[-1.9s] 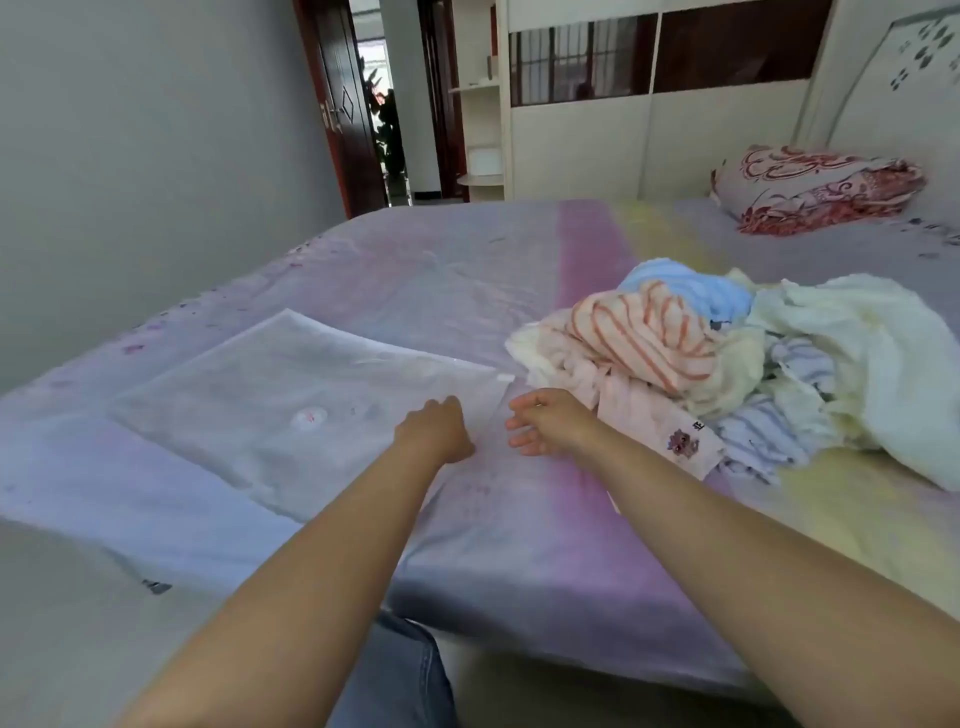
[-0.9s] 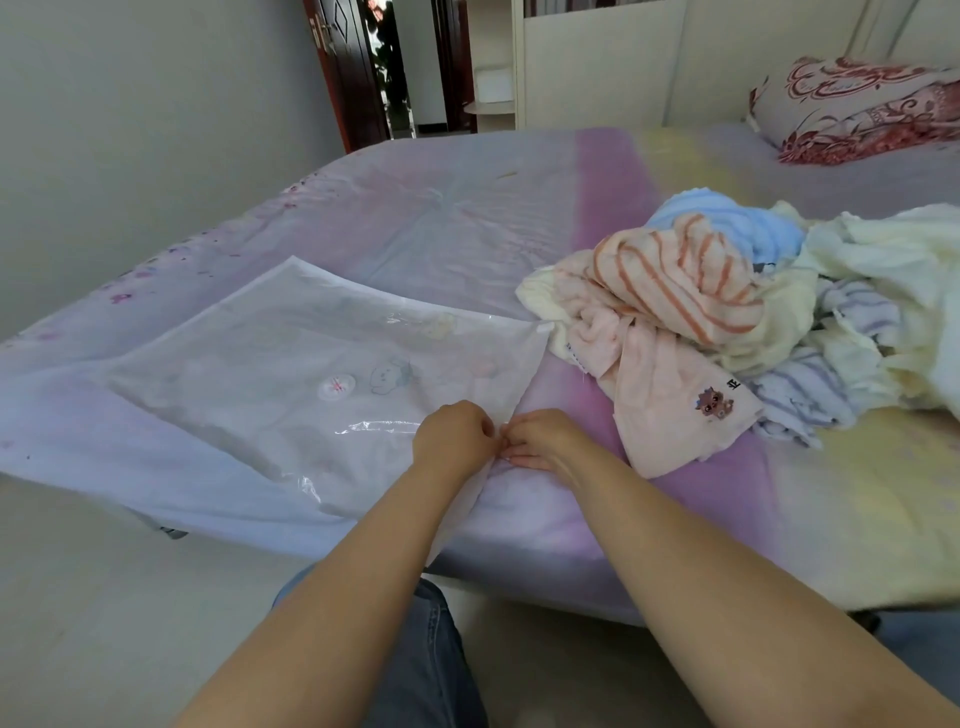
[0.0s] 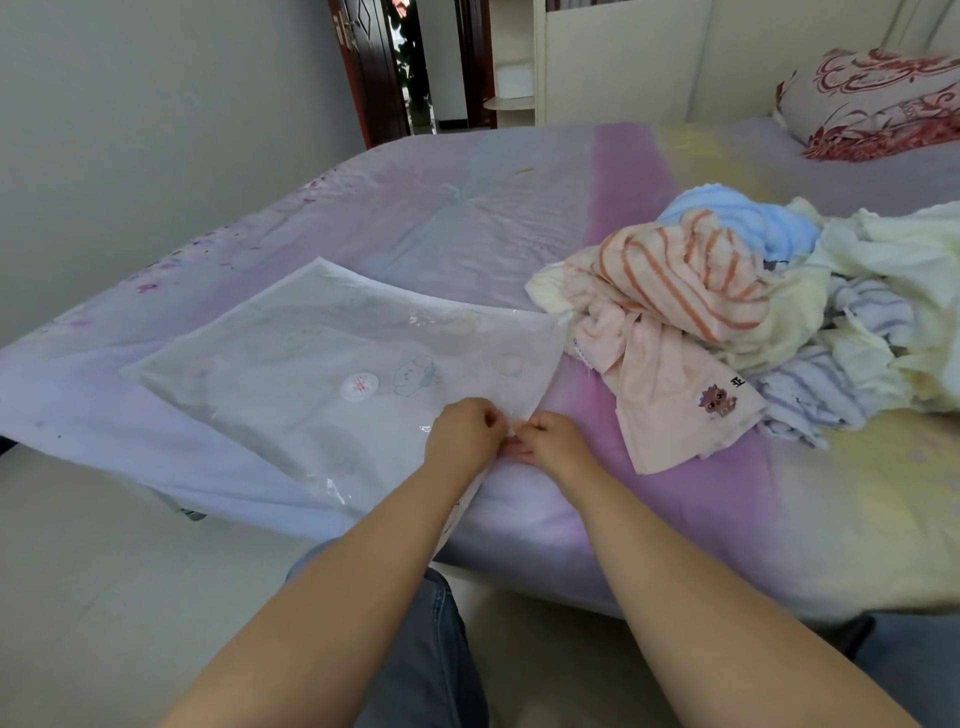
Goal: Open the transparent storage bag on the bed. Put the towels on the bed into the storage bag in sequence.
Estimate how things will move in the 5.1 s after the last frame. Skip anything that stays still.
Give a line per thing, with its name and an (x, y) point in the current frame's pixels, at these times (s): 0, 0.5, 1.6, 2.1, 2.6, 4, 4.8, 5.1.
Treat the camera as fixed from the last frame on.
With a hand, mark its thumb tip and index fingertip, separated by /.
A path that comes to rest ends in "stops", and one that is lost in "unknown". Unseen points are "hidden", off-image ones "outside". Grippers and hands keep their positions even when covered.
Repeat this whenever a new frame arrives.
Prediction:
transparent storage bag: (360, 386) (378, 356) (423, 361) (427, 343) (415, 345) (388, 349) stops
orange-striped towel: (684, 275) (684, 275) (684, 275) (666, 267) (780, 93) (376, 301) stops
pink towel with cartoon patch: (663, 383) (663, 383) (663, 383) (663, 383) (663, 383) (663, 383) (692, 284) (630, 332)
left hand: (492, 423)/(494, 437) (428, 327)/(443, 321) (454, 259)/(432, 270) (482, 244)/(491, 237) (482, 246)/(488, 249) (465, 273)/(483, 296) (449, 280)/(470, 288) (460, 282)/(483, 293)
right hand: (514, 425)/(506, 433) (535, 434)/(540, 425) (592, 386)/(610, 388) (648, 299)/(670, 236) (814, 128)/(832, 78) (552, 326)/(533, 311) (761, 231)/(767, 213) unknown

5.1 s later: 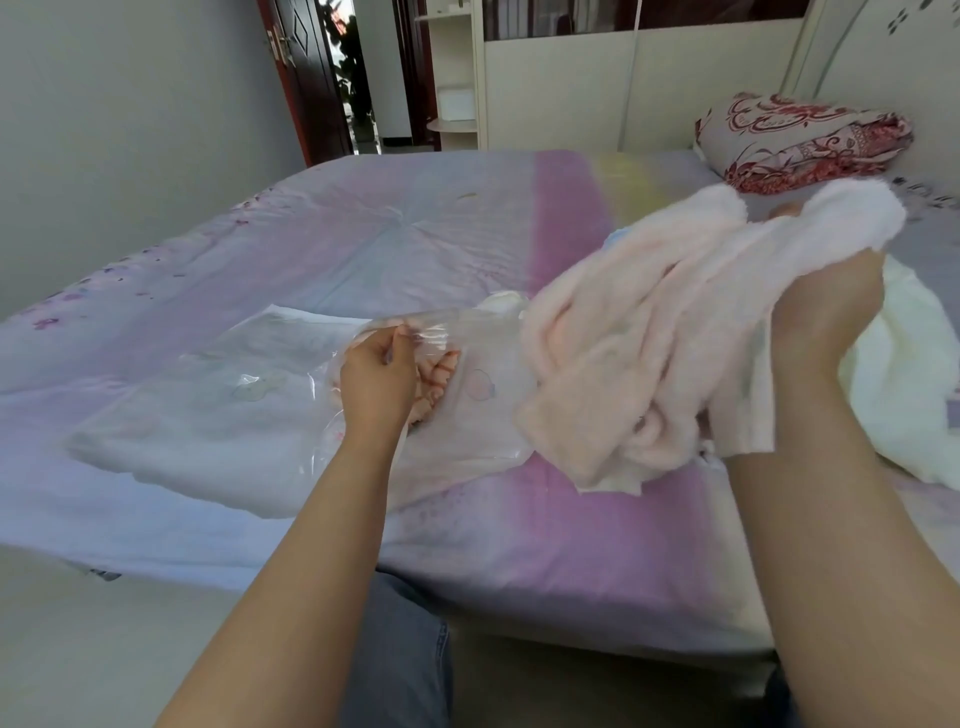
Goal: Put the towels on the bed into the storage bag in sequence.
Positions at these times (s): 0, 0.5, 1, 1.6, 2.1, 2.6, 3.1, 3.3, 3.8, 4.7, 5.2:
transparent storage bag: (322, 408) (321, 415) (306, 420) (301, 419) (296, 411) (304, 411) (314, 411) (307, 414) (298, 421) (300, 385) (318, 387)
pink towel with cartoon patch: (561, 389) (484, 454) (446, 462) (426, 464) (310, 354) stops
small cream cloth: (583, 418) (583, 418) (583, 418) (583, 418) (583, 418) (574, 414) (582, 432) (556, 488) (477, 478) (378, 381) (383, 402)
left hand: (397, 328)/(422, 338) (420, 356)/(420, 356) (399, 378)/(430, 341) (413, 373)/(438, 363) (355, 352)/(388, 348) (382, 356)/(395, 339) (392, 364)/(409, 354) (389, 368)/(398, 348) (381, 405)/(365, 432) (339, 340)/(368, 374) (344, 326)/(370, 341)

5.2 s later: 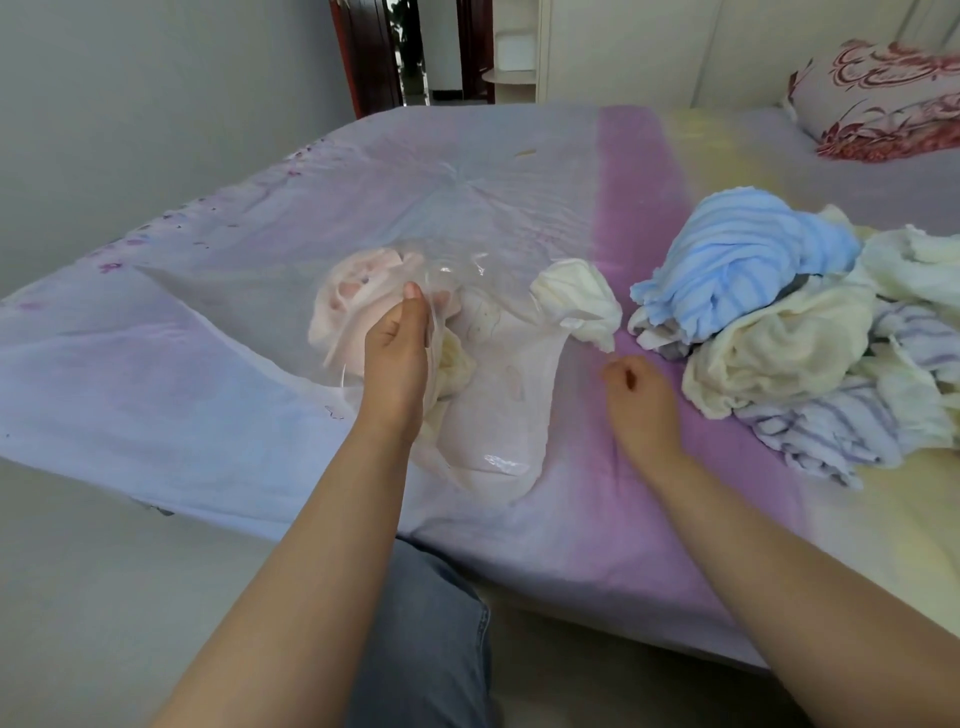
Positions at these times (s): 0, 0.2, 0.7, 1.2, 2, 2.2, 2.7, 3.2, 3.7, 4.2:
transparent storage bag: (382, 353) (382, 344) (390, 347) (410, 367) (408, 349) (423, 342) (439, 349) (422, 349) (424, 369) (421, 375)
small cream cloth: (578, 299) (576, 295) (629, 381) (673, 389) (524, 350) (524, 350) (524, 350) (524, 350) hidden hidden
cream towel: (783, 345) (783, 345) (783, 345) (783, 345) (783, 345) (783, 345) (761, 343) (586, 440) (556, 458) (555, 453)
left hand: (414, 287)/(439, 306) (411, 289)/(448, 310) (426, 296)/(458, 318) (438, 299)/(463, 342) (466, 275)/(476, 330) (521, 284)/(531, 337) (542, 306)/(550, 358) (514, 306)/(531, 328) (548, 358)/(553, 405) (532, 367)/(527, 422)
right hand: (611, 371)/(608, 396) (558, 365)/(556, 378) (673, 399)/(667, 403) (657, 434)/(670, 384) (534, 411)/(510, 380) (685, 377)/(669, 343) (773, 367)/(795, 356) (558, 490)/(583, 435) (496, 397)/(475, 389) (619, 506)/(629, 450)

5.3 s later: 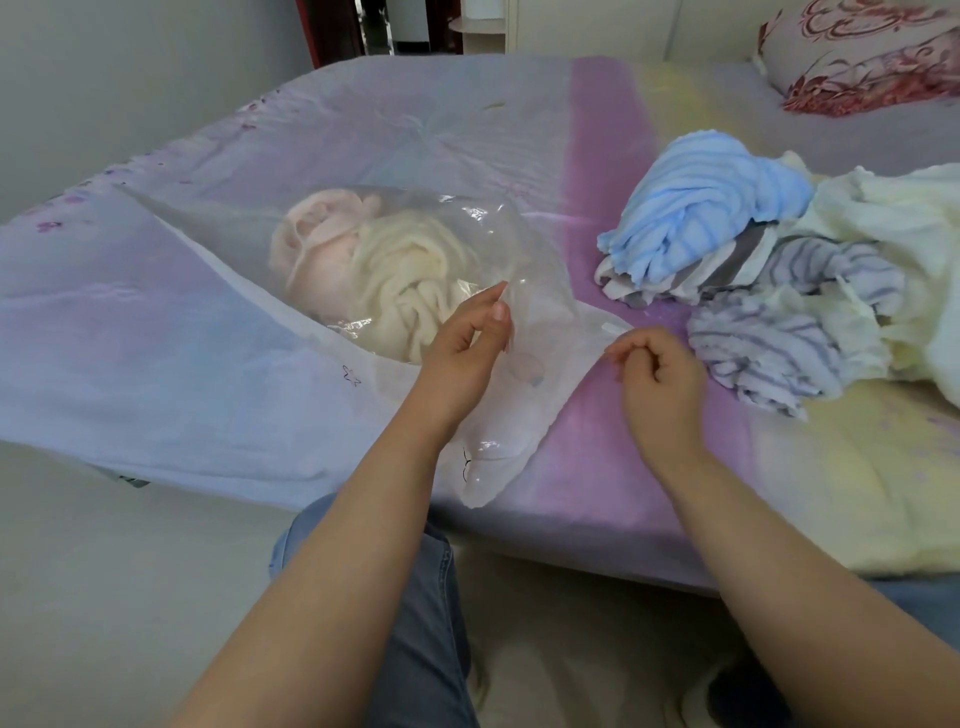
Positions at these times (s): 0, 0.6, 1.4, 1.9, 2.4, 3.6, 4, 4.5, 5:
transparent storage bag: (398, 308) (411, 298) (401, 285) (410, 293) (390, 294) (382, 285) (406, 290) (409, 291) (416, 298)
blue striped towel: (684, 206) (680, 231) (580, 390) (590, 440) (511, 411) (444, 317) (520, 340) stops
lavender striped towel: (765, 351) (765, 351) (765, 351) (765, 351) (765, 351) (765, 351) (767, 339) (700, 365) (627, 393)
left hand: (504, 303)/(518, 348) (506, 292)/(511, 338) (490, 291)/(497, 318) (497, 289)/(500, 334) (479, 298)/(477, 336) (381, 255)/(426, 243) (479, 266)/(518, 257) (498, 279)/(530, 278) (519, 381)/(460, 323)
right hand: (638, 358)/(607, 351) (675, 275)/(691, 262) (544, 380)/(560, 370) (584, 412)/(604, 410) (483, 382)/(525, 339) (458, 346)/(442, 335) (720, 369)/(758, 320) (616, 399)/(633, 372) (582, 395)/(613, 350)

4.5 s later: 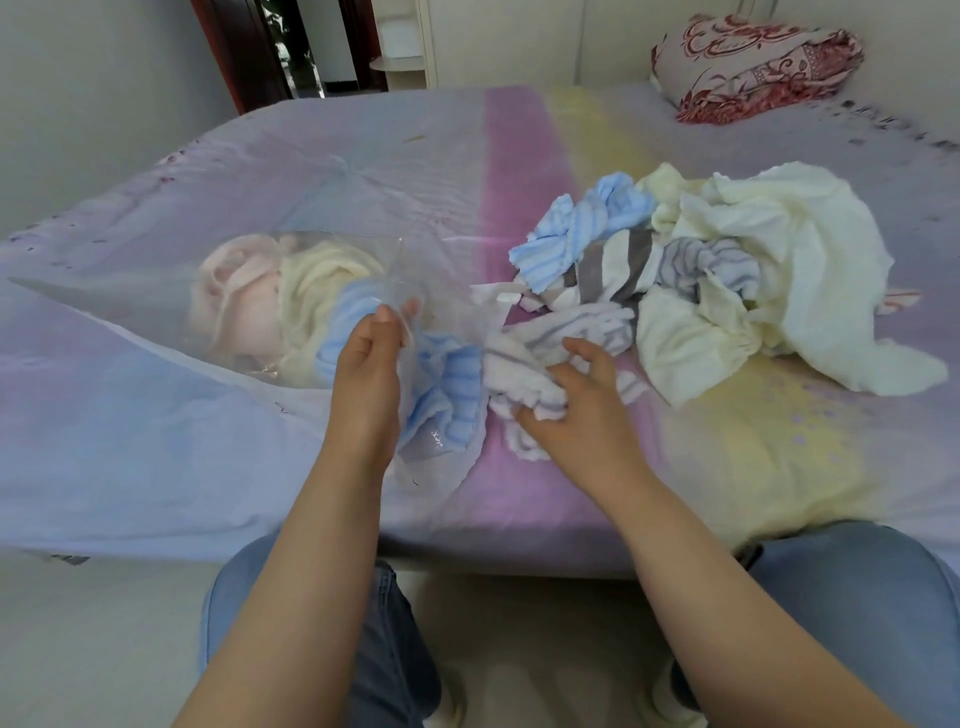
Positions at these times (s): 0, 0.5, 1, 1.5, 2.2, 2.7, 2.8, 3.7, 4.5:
transparent storage bag: (300, 330) (304, 337) (304, 339) (277, 360) (246, 355) (265, 368) (280, 360) (331, 337) (291, 351)
lavender striped towel: (555, 368) (511, 400) (484, 446) (353, 413) (312, 339) (413, 335) stops
small cream cloth: (693, 341) (693, 341) (693, 341) (693, 341) (693, 341) (693, 341) (693, 341) (643, 343) (505, 479)
left hand: (386, 309)/(421, 304) (417, 403)/(354, 354) (410, 471)/(415, 511) (326, 487)/(366, 505) (245, 465)/(264, 446) (243, 463)/(238, 457) (223, 472)/(110, 491) (400, 353)/(394, 294) (373, 357)/(383, 302)
right hand: (515, 406)/(531, 379) (487, 407)/(518, 361) (459, 420)/(468, 402) (300, 417)/(314, 412) (296, 395)/(285, 370) (339, 487)/(336, 464) (391, 457)/(365, 447) (613, 374)/(621, 368) (488, 481)/(469, 420)

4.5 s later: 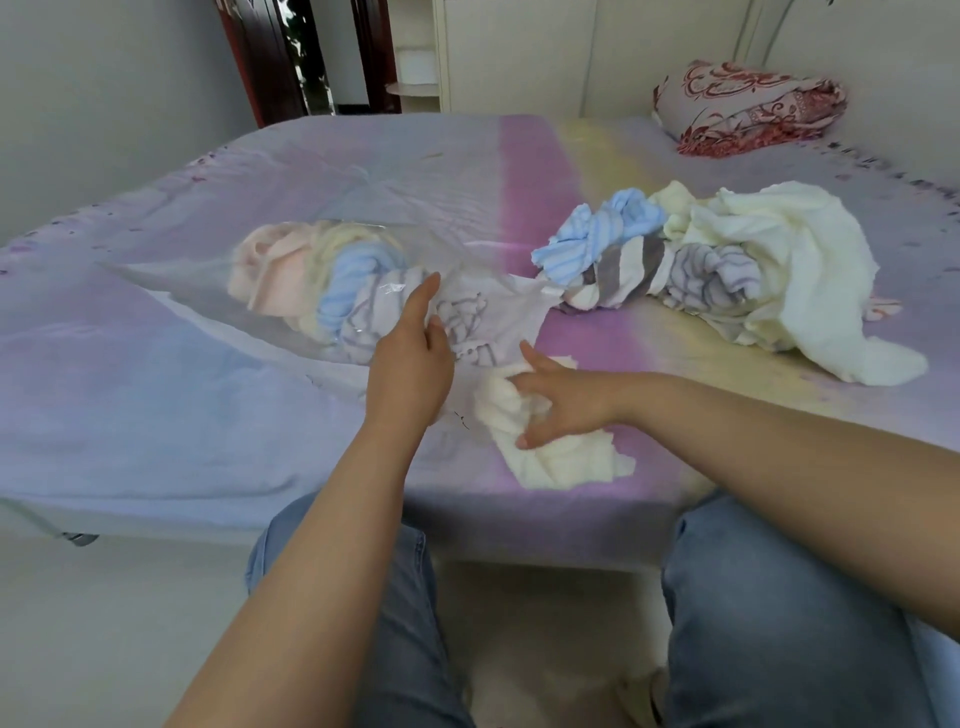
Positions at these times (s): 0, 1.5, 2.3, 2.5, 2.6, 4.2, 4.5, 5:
transparent storage bag: (360, 308) (391, 300) (406, 288) (402, 290) (399, 291) (382, 288) (394, 289) (389, 302)
small cream cloth: (543, 428) (441, 314) stops
blue striped towel: (597, 234) (597, 234) (604, 226) (598, 226) (608, 222) (481, 368) (498, 377) (464, 364)
gray and white striped towel: (618, 273) (618, 273) (618, 273) (618, 273) (618, 273) (627, 317) (605, 335) (605, 335)
left hand: (431, 317)/(441, 271) (412, 301)/(421, 277) (433, 289)/(457, 266) (431, 297)/(452, 272) (430, 295)/(452, 267) (390, 327)/(406, 337) (430, 294)/(450, 279) (419, 319)/(430, 306)
right hand: (520, 440)/(501, 390) (527, 272)/(541, 301) (582, 265)/(584, 260) (595, 237)/(586, 249) (601, 226)/(594, 243) (504, 364)/(492, 303) (493, 393)/(484, 353) (454, 359)/(482, 314)

